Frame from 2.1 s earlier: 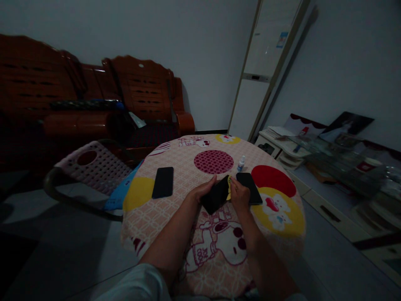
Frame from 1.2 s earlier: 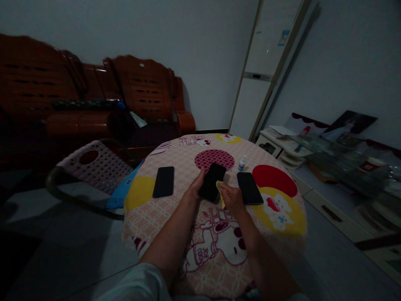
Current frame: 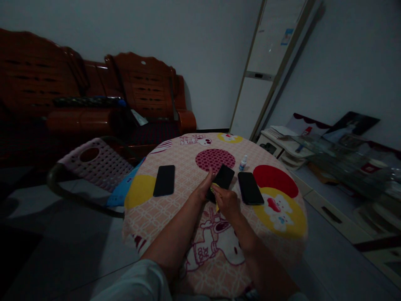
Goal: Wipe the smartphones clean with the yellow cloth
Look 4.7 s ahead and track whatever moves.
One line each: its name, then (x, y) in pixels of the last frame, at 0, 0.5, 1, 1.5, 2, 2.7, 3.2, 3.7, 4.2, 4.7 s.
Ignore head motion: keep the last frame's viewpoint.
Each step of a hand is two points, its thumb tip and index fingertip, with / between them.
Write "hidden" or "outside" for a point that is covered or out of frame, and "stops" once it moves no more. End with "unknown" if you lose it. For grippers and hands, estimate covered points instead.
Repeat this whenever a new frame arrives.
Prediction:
gray-backed smartphone: (221, 182) (220, 182) (210, 178) (207, 178) (207, 177) (209, 179) stops
left hand: (212, 167)/(227, 176) (210, 167)/(226, 174) (201, 165)/(215, 170) (197, 165)/(212, 170) (197, 164)/(212, 169) (200, 165)/(216, 170) (204, 166)/(220, 173) stops

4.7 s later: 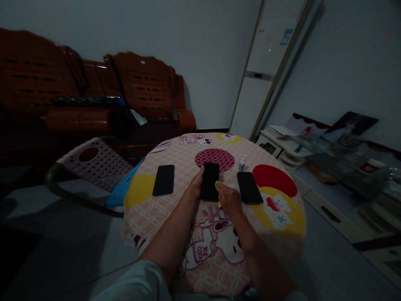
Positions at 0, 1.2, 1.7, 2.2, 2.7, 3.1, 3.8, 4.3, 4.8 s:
gray-backed smartphone: (210, 181) (217, 190) (218, 191) (216, 195) (215, 193) (214, 192) (212, 191) (211, 184) (207, 180)
yellow cloth: (218, 189) (219, 188) (219, 186) (229, 188) (222, 191) (229, 188) (228, 188) (220, 191) (219, 197)
left hand: (205, 167)/(219, 175) (213, 169)/(228, 183) (215, 169)/(227, 185) (225, 179)/(226, 186) unknown
right hand: (220, 189)/(216, 183) (220, 189)/(216, 183) (220, 188)/(216, 181) (232, 182)/(229, 177) (223, 185)/(219, 180) (232, 181)/(229, 175) (231, 181)/(228, 175) (221, 185)/(217, 179) (216, 189)/(213, 184)

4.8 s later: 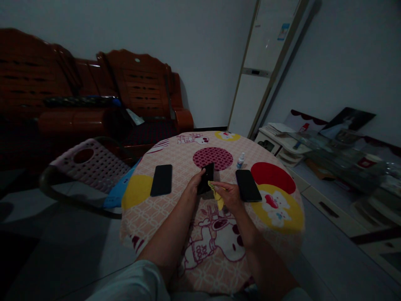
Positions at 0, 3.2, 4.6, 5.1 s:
yellow cloth: (217, 196) (211, 189) (212, 186) (212, 186)

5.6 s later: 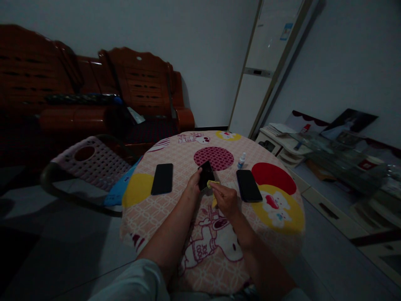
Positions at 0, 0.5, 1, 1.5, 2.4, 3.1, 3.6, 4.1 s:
gray-backed smartphone: (206, 176) (210, 182) (219, 188) (225, 182) (231, 185) (224, 190) (217, 178) (218, 178)
yellow cloth: (212, 187) (220, 190) (233, 183) (240, 180) (241, 182) (235, 182) (215, 191) (218, 190)
left hand: (204, 169)/(208, 170) (211, 171)/(215, 175) (224, 175)/(225, 177) (228, 176)/(229, 175) (234, 182)/(238, 186) (232, 179)/(234, 187) (221, 175)/(221, 178) (221, 173)/(221, 176)
right hand: (214, 190)/(208, 183) (222, 183)/(219, 178) (237, 178)/(235, 173) (245, 175)/(244, 170) (247, 175)/(244, 170) (240, 176)/(237, 170) (216, 188)/(210, 183) (218, 186)/(213, 180)

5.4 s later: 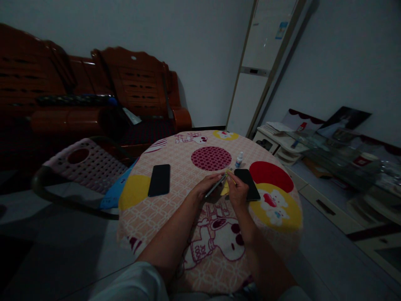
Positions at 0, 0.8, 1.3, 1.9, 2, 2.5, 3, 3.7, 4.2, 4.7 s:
yellow cloth: (226, 186) (216, 191) (223, 189) stops
left hand: (224, 177)/(225, 177) (220, 176)/(219, 177) (219, 172)/(220, 169) (220, 174)/(219, 168) (219, 173)/(219, 169) (220, 174)/(219, 168) (220, 175)/(220, 169) (220, 175)/(220, 170) (219, 174)/(219, 169) (217, 174)/(217, 175)
right hand: (229, 178)/(226, 172) (216, 185)/(212, 179) (225, 181)/(221, 175) stops

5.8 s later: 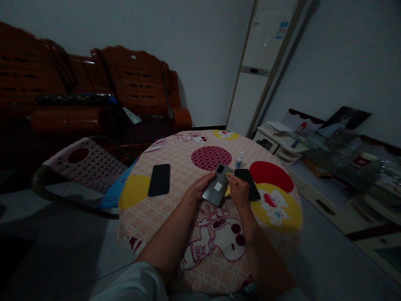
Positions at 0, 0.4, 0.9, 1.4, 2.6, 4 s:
yellow cloth: (228, 180) (231, 183) (223, 186) (225, 186) (230, 185) (231, 186)
left hand: (216, 173)/(221, 176) (219, 173)/(228, 177) (213, 170)/(223, 179) (215, 171)/(222, 181) (219, 173)/(226, 177) (221, 173)/(232, 185)
right hand: (230, 179)/(226, 174) (233, 178)/(230, 173) (222, 183)/(218, 179) (225, 182)/(220, 177) (231, 178)/(229, 174) (232, 178)/(229, 174)

